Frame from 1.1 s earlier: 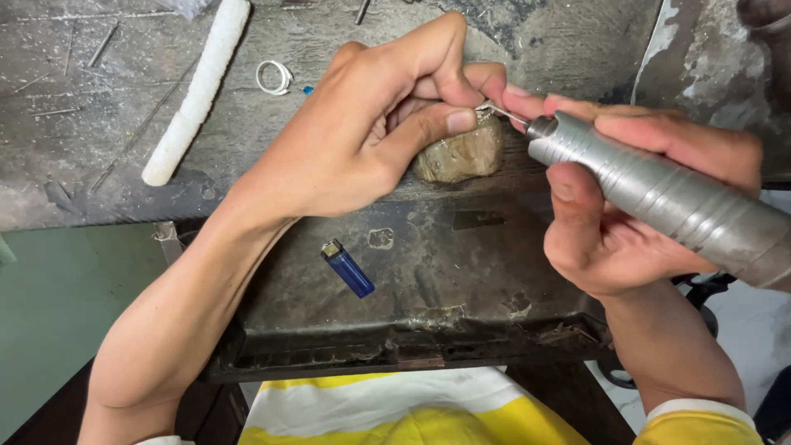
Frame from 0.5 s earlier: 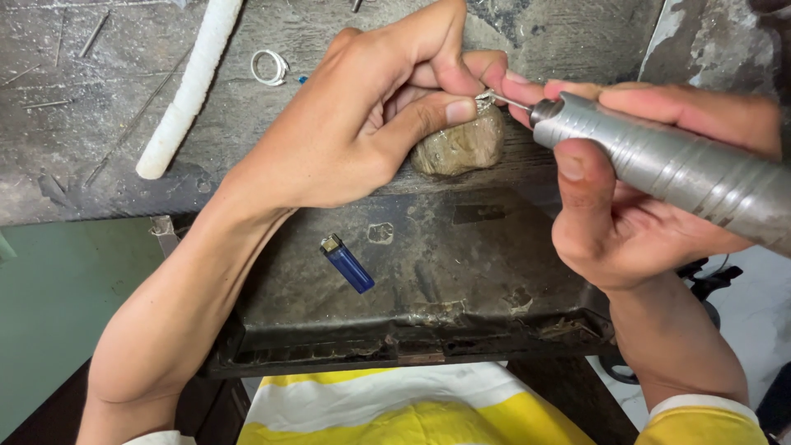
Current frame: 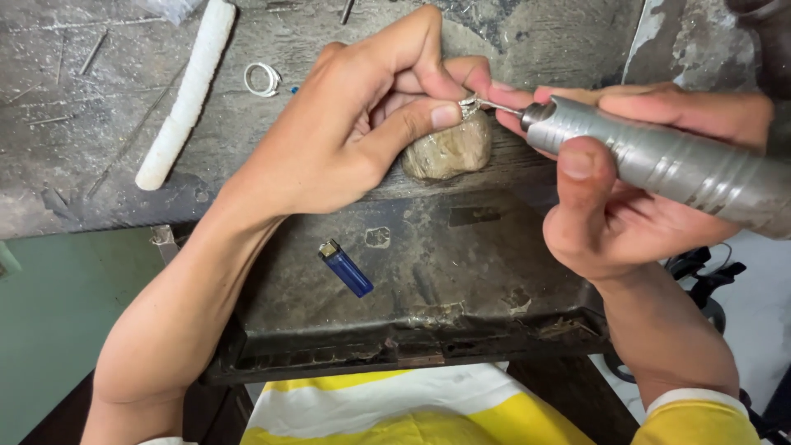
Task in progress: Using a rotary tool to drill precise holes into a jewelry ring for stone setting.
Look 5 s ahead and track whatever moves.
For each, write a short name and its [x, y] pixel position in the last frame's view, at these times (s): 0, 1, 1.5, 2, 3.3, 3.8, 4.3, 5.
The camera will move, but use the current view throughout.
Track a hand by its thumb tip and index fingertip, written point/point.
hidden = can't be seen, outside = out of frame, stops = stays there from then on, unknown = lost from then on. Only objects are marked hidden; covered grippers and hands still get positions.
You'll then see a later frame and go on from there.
silver rotary tool handpiece: [655, 161] [638, 161] [636, 158] [652, 167] [644, 163] [656, 176] [675, 170] [685, 158]
left hand: [466, 107]/[433, 107] [460, 106]/[427, 111] [461, 107]/[429, 114] [460, 108]/[432, 108] [457, 106]/[428, 110] [456, 108]/[434, 109] [453, 104]/[446, 100] [477, 123]/[473, 89]
right hand: [587, 131]/[632, 97] [559, 131]/[598, 95] [549, 129]/[579, 95] [556, 136]/[586, 103] [537, 120]/[585, 94] [544, 133]/[562, 99] [590, 147]/[647, 96] [618, 130]/[646, 97]

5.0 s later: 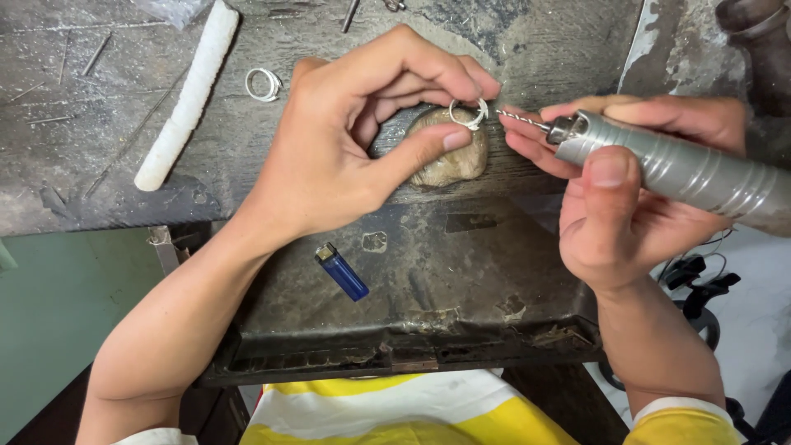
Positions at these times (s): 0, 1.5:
silver rotary tool handpiece: [675, 171] [649, 181]
left hand: [472, 132]/[469, 98] [463, 118]/[443, 114]
right hand: [610, 142]/[638, 109] [585, 153]/[628, 124]

